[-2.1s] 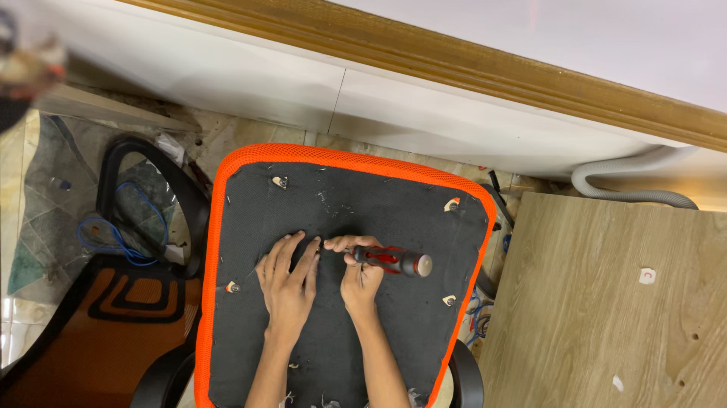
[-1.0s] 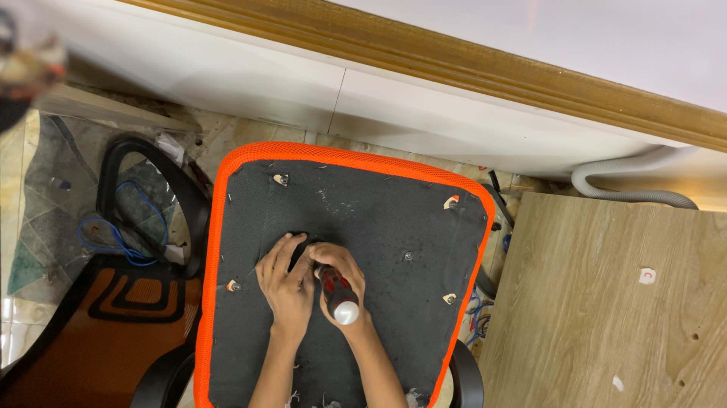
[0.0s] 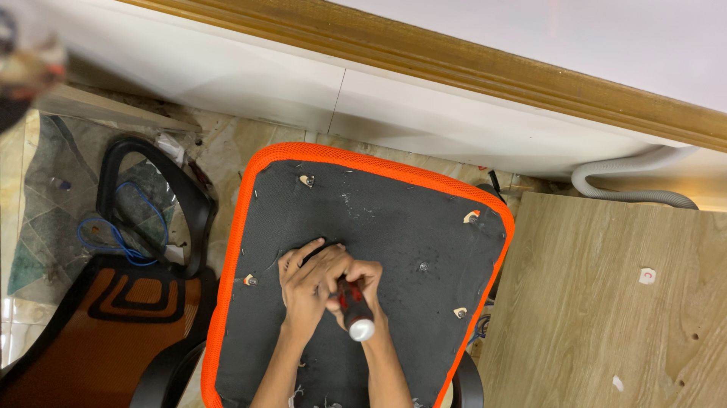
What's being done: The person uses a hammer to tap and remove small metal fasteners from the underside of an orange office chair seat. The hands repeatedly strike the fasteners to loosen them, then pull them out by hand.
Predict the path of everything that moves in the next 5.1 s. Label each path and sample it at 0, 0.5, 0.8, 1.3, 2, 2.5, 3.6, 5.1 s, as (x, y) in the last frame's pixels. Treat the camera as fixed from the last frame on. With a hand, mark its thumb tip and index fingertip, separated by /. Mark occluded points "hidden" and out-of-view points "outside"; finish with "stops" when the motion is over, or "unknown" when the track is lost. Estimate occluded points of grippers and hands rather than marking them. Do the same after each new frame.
red and black screwdriver: (352, 304) (345, 305) (359, 298) (355, 294) (376, 288) (364, 287) (369, 305) (353, 302)
left hand: (328, 261)/(338, 250) (337, 257)/(343, 249) (336, 254)/(349, 244) stops
right hand: (328, 308)/(347, 279) (321, 310)/(344, 281) (343, 285)/(359, 267) (341, 275)/(347, 262) (350, 277)/(352, 252) (340, 272)/(350, 256) (334, 256)/(337, 253) (335, 262)/(344, 260)

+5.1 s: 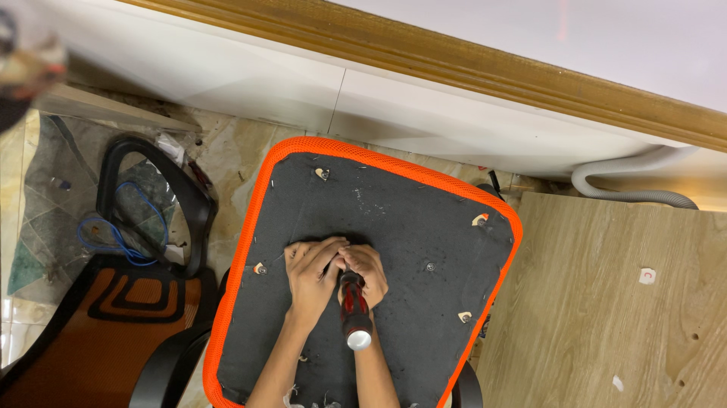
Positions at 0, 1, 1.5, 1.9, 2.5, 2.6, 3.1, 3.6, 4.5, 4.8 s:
red and black screwdriver: (354, 303) (323, 306) (354, 304) (367, 302) (371, 301) (377, 299) (325, 294) (342, 310) (367, 301) (386, 293)
right hand: (337, 263)/(346, 261) (337, 261)/(336, 257) (339, 257)/(344, 253) (344, 254)/(340, 253) (349, 257)/(343, 256) (352, 257)/(345, 254) (338, 257)/(340, 253) (335, 259)/(337, 253) (340, 261)/(353, 259) (354, 254)/(349, 250)

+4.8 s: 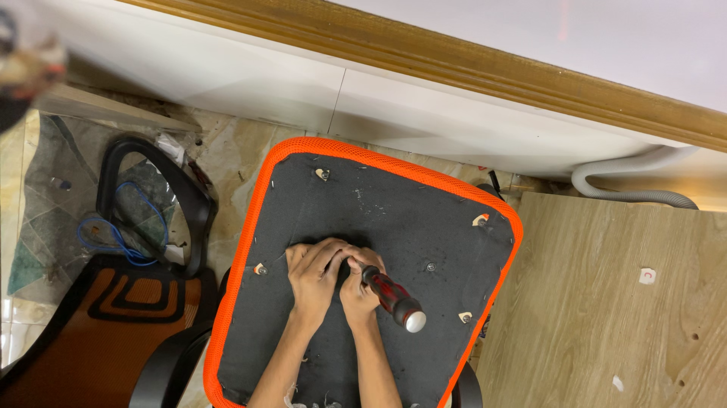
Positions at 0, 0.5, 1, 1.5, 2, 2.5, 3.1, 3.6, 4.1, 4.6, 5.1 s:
red and black screwdriver: (386, 292) (384, 308) (317, 244) (244, 222) (302, 231) (308, 231) (309, 231) (314, 231) (287, 233) stops
left hand: (343, 247)/(343, 242) (341, 249)/(341, 240) (319, 258)/(324, 239) (276, 244)/(280, 230) (315, 255)/(307, 238) (320, 254)/(309, 235) (319, 256)/(309, 235) (323, 256)/(312, 234) (302, 257)/(290, 238) stops
right hand: (354, 254)/(349, 250) (362, 274)/(353, 271) (338, 256)/(334, 251) (335, 248)/(345, 238) (332, 252)/(330, 237) (335, 249)/(336, 237) (320, 258)/(327, 243) (328, 249)/(333, 237) (305, 256)/(308, 244) (314, 251)/(322, 239) (310, 256)/(313, 243)

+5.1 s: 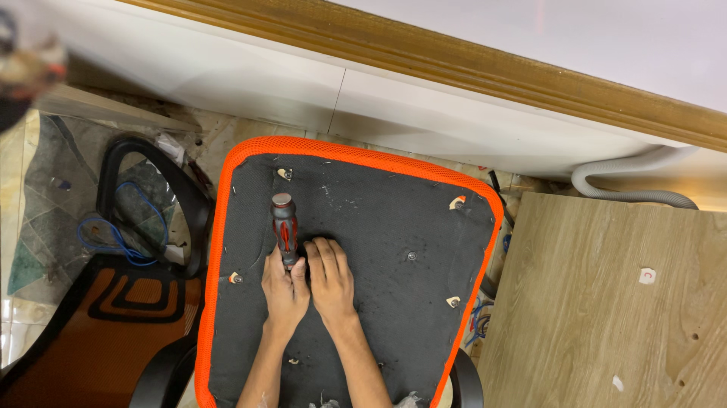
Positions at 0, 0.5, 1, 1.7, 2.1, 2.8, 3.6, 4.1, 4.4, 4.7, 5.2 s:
red and black screwdriver: (286, 233) (288, 232) (283, 231) (284, 232) (286, 235) (282, 231) (222, 229) (236, 236) (195, 212) (210, 203) (225, 253)
orange chair seat with black underside: (344, 279) (345, 279) (342, 277) (345, 278) (342, 281) (342, 277) (340, 278) (342, 275) (334, 251) (344, 251) (336, 252)
left hand: (301, 259)/(289, 240) (303, 256)/(291, 238) (299, 257)/(287, 236) (301, 257)/(288, 237) (303, 261)/(291, 241) (299, 255)/(288, 240) (228, 261)/(224, 242) (235, 264)/(239, 256) (207, 241)/(209, 234) (223, 231)/(221, 224) (220, 279)/(220, 256)
right hand: (307, 255)/(310, 242) (314, 244)/(321, 236) (310, 252)/(309, 240) (317, 250)/(314, 236) (308, 253)/(309, 244) (315, 250)/(314, 241) (472, 246)/(470, 245) (491, 248)/(476, 255) (498, 231)/(483, 237) (503, 232)/(485, 240) (481, 246)/(469, 249)

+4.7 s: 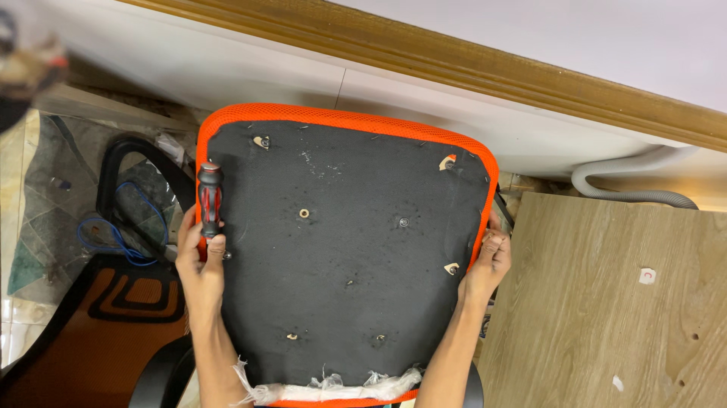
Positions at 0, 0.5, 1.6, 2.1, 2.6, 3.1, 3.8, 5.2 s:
red and black screwdriver: (210, 203) (226, 254) (289, 263) (271, 241) (313, 248) (314, 247) (299, 255) (301, 253)
small brass threaded insert: hidden hidden (355, 269) (307, 307) (300, 315) (292, 323) (311, 313) (290, 324)
left hand: (223, 230)/(222, 224) (220, 279)/(221, 257) (293, 283)/(289, 262) (279, 271)/(279, 252) (305, 275)/(299, 253) (306, 273)/(298, 251) (296, 279)/(296, 254) (299, 279)/(297, 253)
right hand: (500, 234)/(483, 242) (479, 248)/(467, 251) (368, 277)/(359, 264) (306, 313)/(306, 303) (309, 318)/(302, 307) (303, 334)/(298, 328) (311, 318)/(310, 307) (295, 338)/(291, 334)

